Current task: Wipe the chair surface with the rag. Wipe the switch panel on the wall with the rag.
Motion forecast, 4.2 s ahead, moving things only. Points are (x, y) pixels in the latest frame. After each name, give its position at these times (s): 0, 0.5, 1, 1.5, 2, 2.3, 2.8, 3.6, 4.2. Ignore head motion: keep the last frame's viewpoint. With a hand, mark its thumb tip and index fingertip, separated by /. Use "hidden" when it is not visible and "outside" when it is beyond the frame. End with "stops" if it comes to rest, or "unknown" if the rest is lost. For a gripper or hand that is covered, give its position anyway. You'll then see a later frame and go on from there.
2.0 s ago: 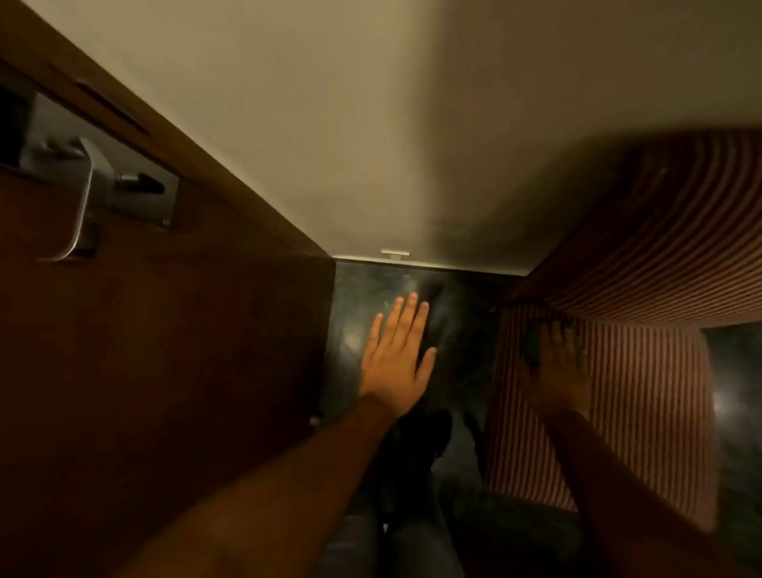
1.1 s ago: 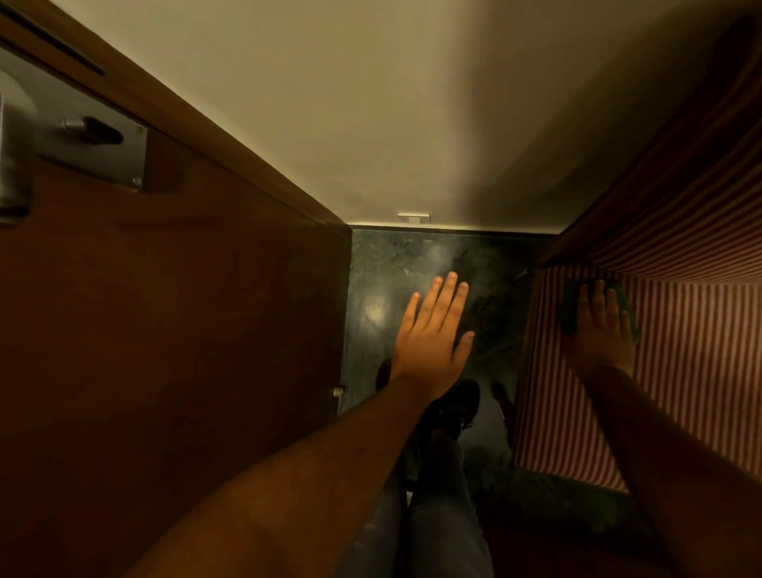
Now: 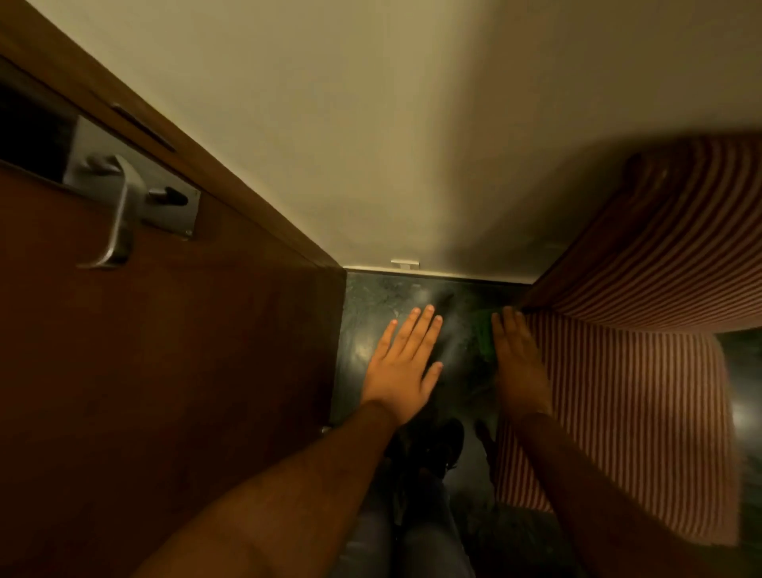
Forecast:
green rag: (500, 336) (456, 227) hidden outside outside outside outside outside outside
left hand: (437, 359)/(432, 314) (377, 214)/(345, 128) unknown
right hand: (513, 369)/(500, 321) (470, 295)/(461, 201) unknown

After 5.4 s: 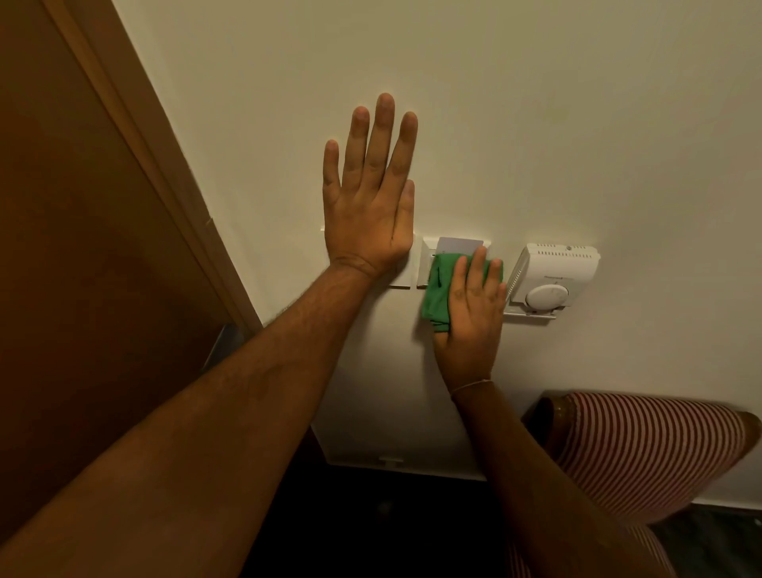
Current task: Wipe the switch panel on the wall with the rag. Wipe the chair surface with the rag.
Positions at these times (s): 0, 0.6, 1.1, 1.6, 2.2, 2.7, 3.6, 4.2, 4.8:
green rag: (457, 290) (468, 288) (466, 289) (438, 299) (456, 284) (458, 309) (548, 529) (541, 555) (541, 548)
left hand: (398, 183)/(387, 114) (399, 182)/(389, 109) (399, 183)/(391, 115) (399, 182)/(393, 115) (397, 182)/(389, 105) (396, 181)/(393, 108) (467, 506)/(457, 462) (475, 566)/(464, 524) (474, 555)/(462, 512)
right hand: (442, 299)/(474, 256) (448, 292)/(486, 257) (447, 300)/(480, 259) (424, 311)/(434, 270) (438, 293)/(464, 252) (448, 332)/(451, 280) (555, 567)/(539, 515) outside/(543, 538) (532, 570)/(540, 529)

